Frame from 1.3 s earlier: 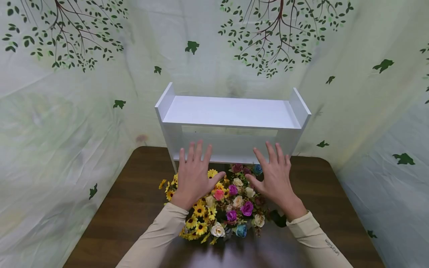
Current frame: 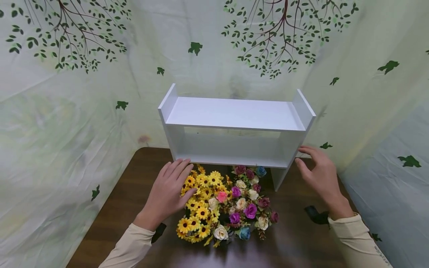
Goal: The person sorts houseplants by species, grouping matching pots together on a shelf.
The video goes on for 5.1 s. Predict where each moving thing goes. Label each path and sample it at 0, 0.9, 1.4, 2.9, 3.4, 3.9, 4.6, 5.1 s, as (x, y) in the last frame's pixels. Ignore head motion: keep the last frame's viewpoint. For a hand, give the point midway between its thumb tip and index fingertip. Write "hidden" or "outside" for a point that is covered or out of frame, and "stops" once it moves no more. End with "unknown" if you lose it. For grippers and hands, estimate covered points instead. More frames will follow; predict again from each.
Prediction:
yellow sunflowers in white ribbed pot: (198, 223) (198, 223) (197, 223) (181, 218) (183, 177) (207, 112) (266, 89) (281, 91)
left hand: (188, 178) (172, 226) (188, 225) (178, 221) (182, 187) (210, 119) (254, 96) (271, 98)
right hand: (292, 155) (291, 133) stops

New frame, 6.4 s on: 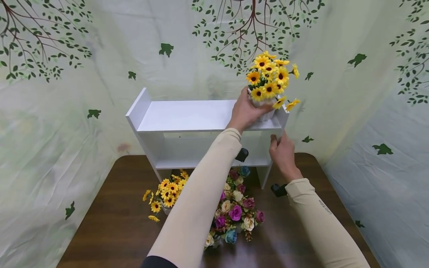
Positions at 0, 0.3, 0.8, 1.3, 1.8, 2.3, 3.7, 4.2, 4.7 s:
yellow sunflowers in twine-rimmed white pot: (168, 195) (168, 195) (168, 195) (168, 195) (168, 195) (167, 198) (141, 197) (143, 163) (157, 109)
left hand: (256, 96) (248, 100) (200, 144) (157, 216) (158, 214) (171, 208) (144, 197) (145, 163) (161, 122)

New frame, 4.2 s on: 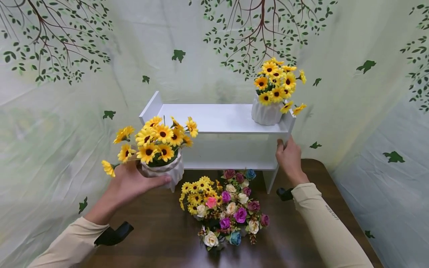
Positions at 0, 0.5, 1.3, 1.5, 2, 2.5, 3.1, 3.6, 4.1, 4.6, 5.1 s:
yellow sunflowers in twine-rimmed white pot: (161, 151) (173, 108) (214, 80) (217, 81) (223, 85) (234, 87) (238, 86) stops
left hand: (156, 161) (173, 122) (206, 95) (210, 96) (216, 98) (226, 99) (232, 99) (235, 100) (216, 117) (190, 185) (185, 218)

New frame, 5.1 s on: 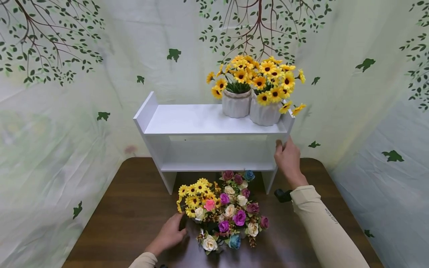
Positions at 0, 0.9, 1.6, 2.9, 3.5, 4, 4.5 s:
yellow sunflowers in white faceted pot: (197, 198) (198, 198) (195, 199) (154, 168) (153, 133) (166, 101) (176, 79)
left hand: (182, 221) (192, 214) (191, 213) (160, 178) (161, 149) (172, 119) (177, 96)

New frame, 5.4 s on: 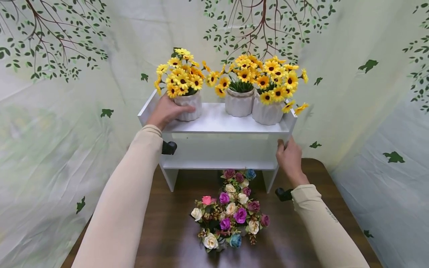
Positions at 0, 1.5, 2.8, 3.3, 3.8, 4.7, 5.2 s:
pot of pink, cream and blue roses: (212, 225) (212, 225) hidden (195, 190) (221, 157) (239, 154) (244, 150)
left hand: (183, 98) (183, 212) unknown

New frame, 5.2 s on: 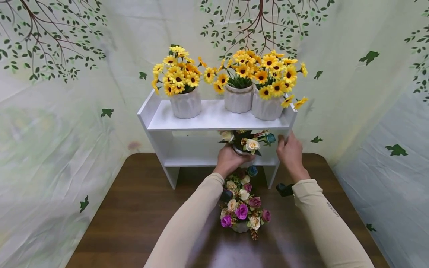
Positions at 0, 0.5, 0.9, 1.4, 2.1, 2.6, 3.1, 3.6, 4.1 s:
pot of pink, cream and blue roses: (244, 147) (247, 145) (248, 144) (251, 143) (257, 143) stops
left hand: (240, 151) (240, 141) (241, 137) (244, 138) (235, 146) (207, 200) (233, 216) (239, 216) (239, 217)

